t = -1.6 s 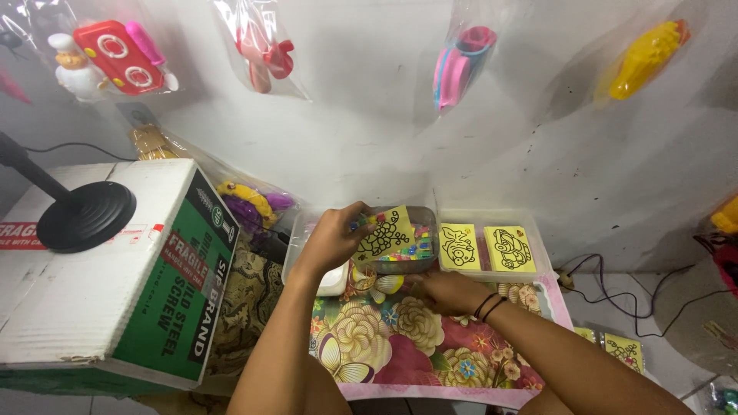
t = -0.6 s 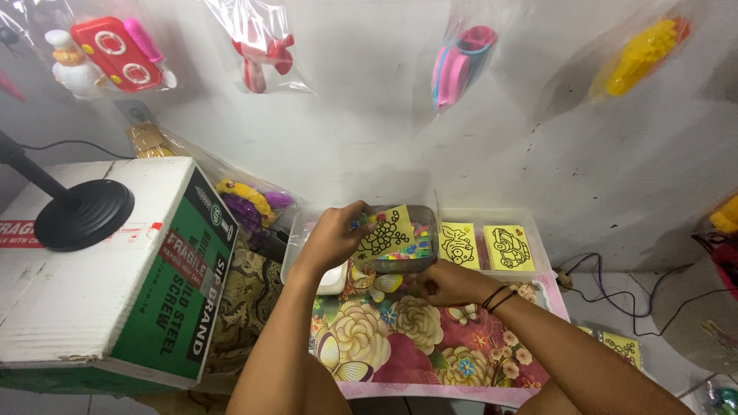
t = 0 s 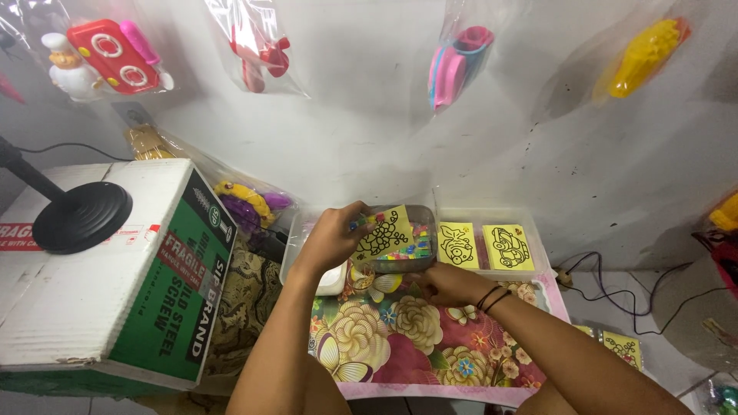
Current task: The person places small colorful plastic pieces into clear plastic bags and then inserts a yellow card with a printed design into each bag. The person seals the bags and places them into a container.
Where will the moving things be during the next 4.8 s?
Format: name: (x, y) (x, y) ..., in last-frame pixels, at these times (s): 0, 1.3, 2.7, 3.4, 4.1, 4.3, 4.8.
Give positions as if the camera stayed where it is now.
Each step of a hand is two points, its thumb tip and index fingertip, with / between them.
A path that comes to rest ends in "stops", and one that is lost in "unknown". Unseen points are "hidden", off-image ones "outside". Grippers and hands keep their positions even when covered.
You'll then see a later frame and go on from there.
clear bag with yellow grape card and colorful pieces: (384, 235) (393, 255) (427, 288) (425, 281) (423, 273) stops
left hand: (375, 230)/(374, 219) (390, 248)/(389, 237) (432, 289)/(428, 261) (429, 278)/(425, 251) stops
right hand: (434, 299)/(432, 302) (473, 228)/(467, 222) (454, 261)/(449, 255) (457, 262)/(449, 257) (462, 252)/(453, 247) (461, 249)/(450, 244) (463, 250)/(448, 258)

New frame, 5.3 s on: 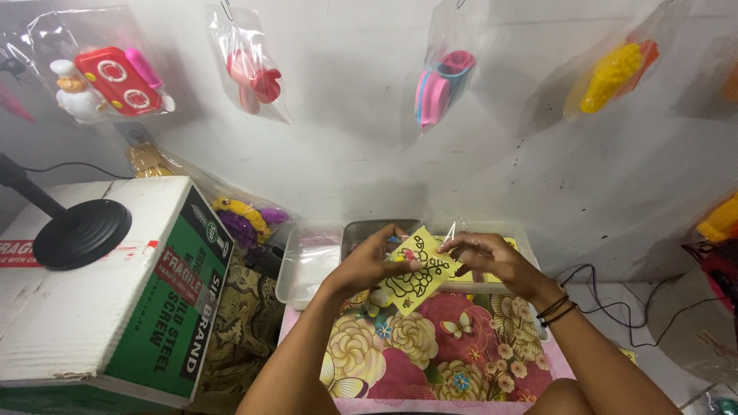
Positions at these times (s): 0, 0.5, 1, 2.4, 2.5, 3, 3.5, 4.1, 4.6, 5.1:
clear bag with yellow grape card and colorful pieces: (417, 271) (424, 272) (426, 272) (426, 249) (424, 249) (429, 243) (427, 249) (425, 255) (427, 268) (427, 263)
left hand: (421, 270)/(412, 247) (423, 278)/(417, 247) (428, 282)/(421, 247) (440, 266)/(415, 230) (442, 265)/(416, 231) (409, 228)/(414, 219) (411, 231)/(416, 228) (410, 237)/(414, 232) (407, 232)/(406, 233) (404, 232)/(398, 228)
right hand: (460, 252)/(443, 245) (460, 232)/(445, 247) (469, 229)/(437, 251) (441, 257)/(465, 187) (440, 257)/(463, 186) (452, 249)/(468, 174) (444, 257)/(457, 194) (448, 254)/(466, 188) (451, 259)/(462, 193) (453, 255)/(452, 208)

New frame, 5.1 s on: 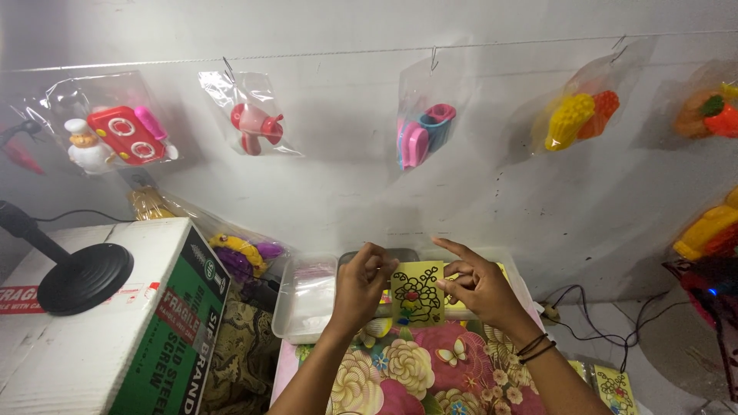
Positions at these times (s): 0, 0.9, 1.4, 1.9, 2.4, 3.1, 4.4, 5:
clear bag with yellow grape card and colorful pieces: (417, 293) (417, 297) (421, 292) (418, 286) (420, 296) (420, 291) (697, 404) outside
left hand: (395, 264)/(389, 260) (401, 266)/(385, 255) (399, 268)/(398, 252) (397, 266)/(394, 267) (398, 271)/(397, 268) (397, 273)/(391, 268) (381, 338)/(376, 324) (359, 336)/(359, 326)
right hand: (442, 285)/(439, 239) (443, 286)/(439, 237) (445, 283)/(440, 243) (446, 270)/(443, 265) (444, 267)/(440, 273) (438, 272)/(440, 268) (674, 381)/(685, 374) outside

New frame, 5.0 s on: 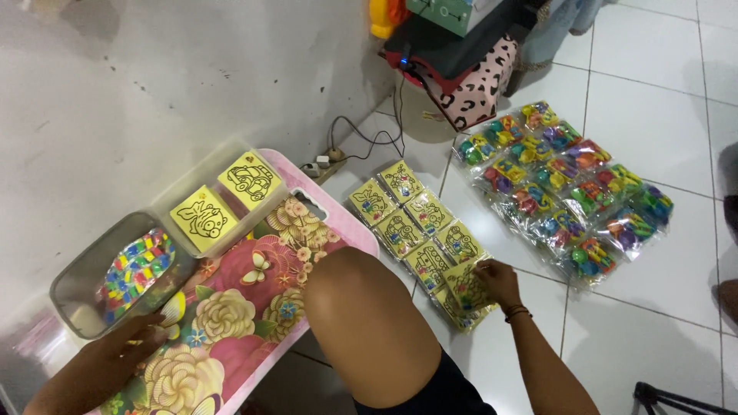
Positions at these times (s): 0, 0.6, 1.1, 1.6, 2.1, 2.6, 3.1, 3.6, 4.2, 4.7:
clear bag with yellow grape card and colorful pieces: (469, 289) (466, 314) (475, 318) (474, 323) (474, 323) (474, 323) (474, 323) (474, 323) hidden hidden
left hand: (161, 335)/(166, 323) (170, 339)/(174, 327) (187, 337)/(195, 315) (193, 328)/(202, 310) (190, 322)/(202, 308) (179, 349)/(200, 325) (176, 344)/(200, 325) (159, 373)/(179, 313) (173, 289)/(176, 282) (229, 272)/(232, 263)
right hand: (473, 269)/(474, 267) (473, 301)/(475, 299) (458, 335)/(473, 317) (457, 336)/(471, 323) (468, 350)/(472, 325) (458, 342)/(471, 325) (457, 336)/(467, 323) (474, 315)/(480, 311) (336, 259)/(333, 226) (347, 317)/(353, 295)

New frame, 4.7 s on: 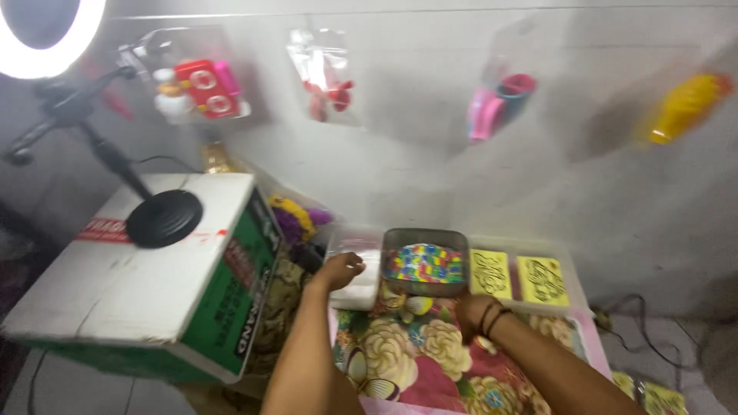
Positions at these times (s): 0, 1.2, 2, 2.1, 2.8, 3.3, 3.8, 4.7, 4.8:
clear plastic bag: hidden (335, 251) (291, 230) (305, 233) (353, 239) (337, 224) (336, 227) stops
left hand: (363, 269)/(362, 261) (350, 265)/(335, 267) (281, 248)/(291, 248) (302, 248)/(302, 243) (349, 255)/(350, 250) (336, 242)/(326, 223) (336, 240)/(334, 245) (327, 246)/(327, 246) (327, 246)/(327, 246)
right hand: (461, 345)/(466, 325) (442, 318)/(462, 310) (368, 310)/(364, 285) (354, 305)/(380, 284) (365, 221)/(353, 196) (355, 211)/(351, 190) (352, 203)/(347, 204) (354, 206)/(348, 213) (354, 204)/(349, 215)

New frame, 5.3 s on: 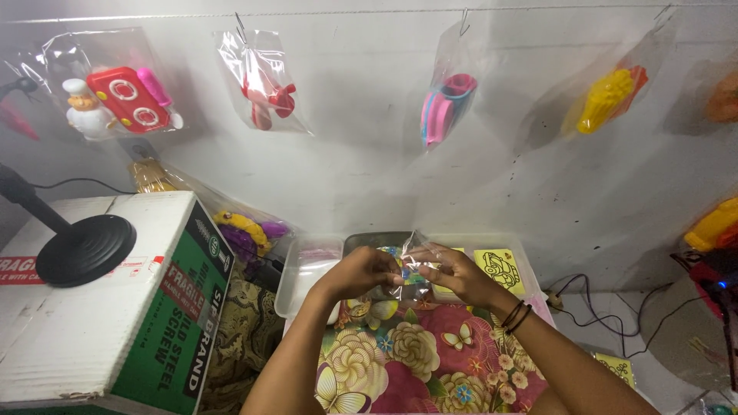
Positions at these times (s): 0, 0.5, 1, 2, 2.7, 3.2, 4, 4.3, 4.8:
yellow card with car drawing: (498, 270) (498, 270) (498, 270) (509, 271) (465, 246) (453, 237) (447, 239) (433, 251) (417, 259)
left hand: (401, 286)/(401, 285) (387, 281)/(384, 277) (386, 283)/(383, 280) (382, 282)/(380, 281) (381, 282)/(378, 280) (380, 281)/(379, 278) (388, 265)/(381, 276) stops
right hand: (421, 268)/(405, 261) (460, 254)/(459, 249) (472, 288)/(488, 269) (507, 264)/(511, 263) (471, 241)/(455, 239) (466, 236)/(462, 231) (456, 238)/(455, 237) (446, 244)/(444, 240) (441, 246)/(433, 237)

